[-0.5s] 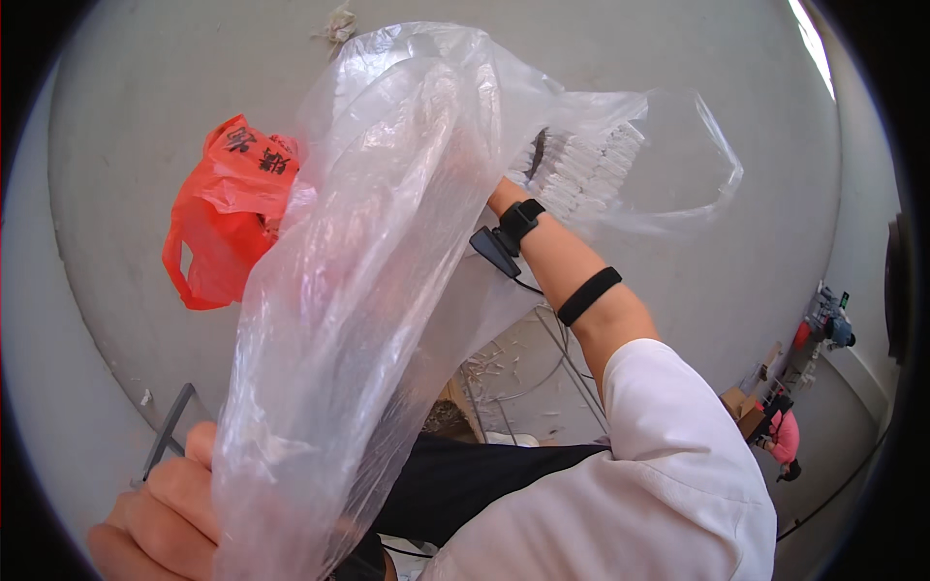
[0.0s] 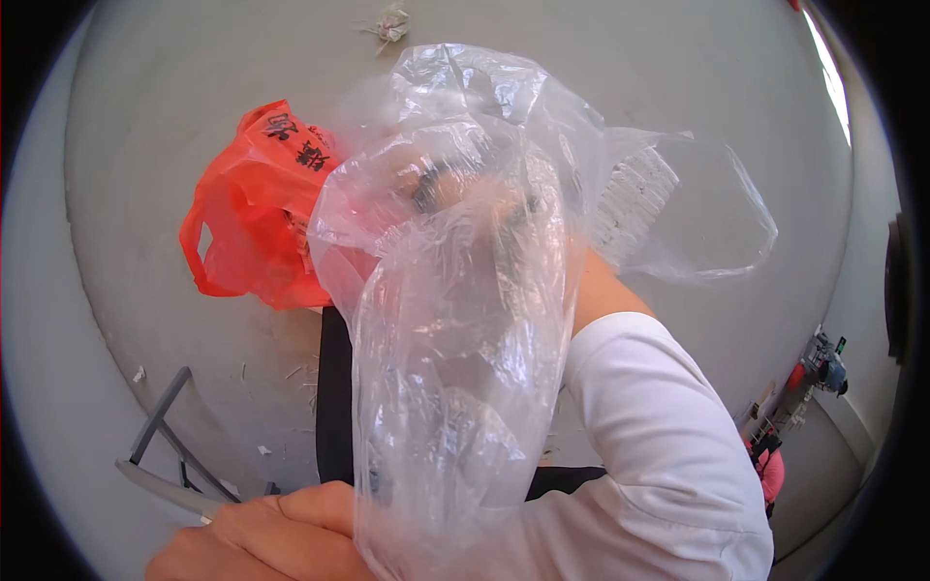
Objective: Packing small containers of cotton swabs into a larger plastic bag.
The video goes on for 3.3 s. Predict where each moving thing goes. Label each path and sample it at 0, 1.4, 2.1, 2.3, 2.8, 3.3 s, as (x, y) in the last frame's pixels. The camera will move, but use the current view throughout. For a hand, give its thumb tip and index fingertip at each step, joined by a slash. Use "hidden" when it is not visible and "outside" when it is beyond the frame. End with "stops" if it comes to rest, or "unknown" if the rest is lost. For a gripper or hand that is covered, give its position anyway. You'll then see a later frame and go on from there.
large clear plastic bag: (458, 276) (430, 230) (472, 375) (506, 418) (489, 464) outside
stack of white cotton swab packs: (632, 200) (623, 193) (608, 188) (608, 182) (573, 123) hidden
right hand: (445, 168)/(436, 147) (634, 206)/(613, 205) (652, 174)/(625, 167) (650, 151)/(624, 147) (596, 164)/(595, 150) (400, 150)/(394, 134)

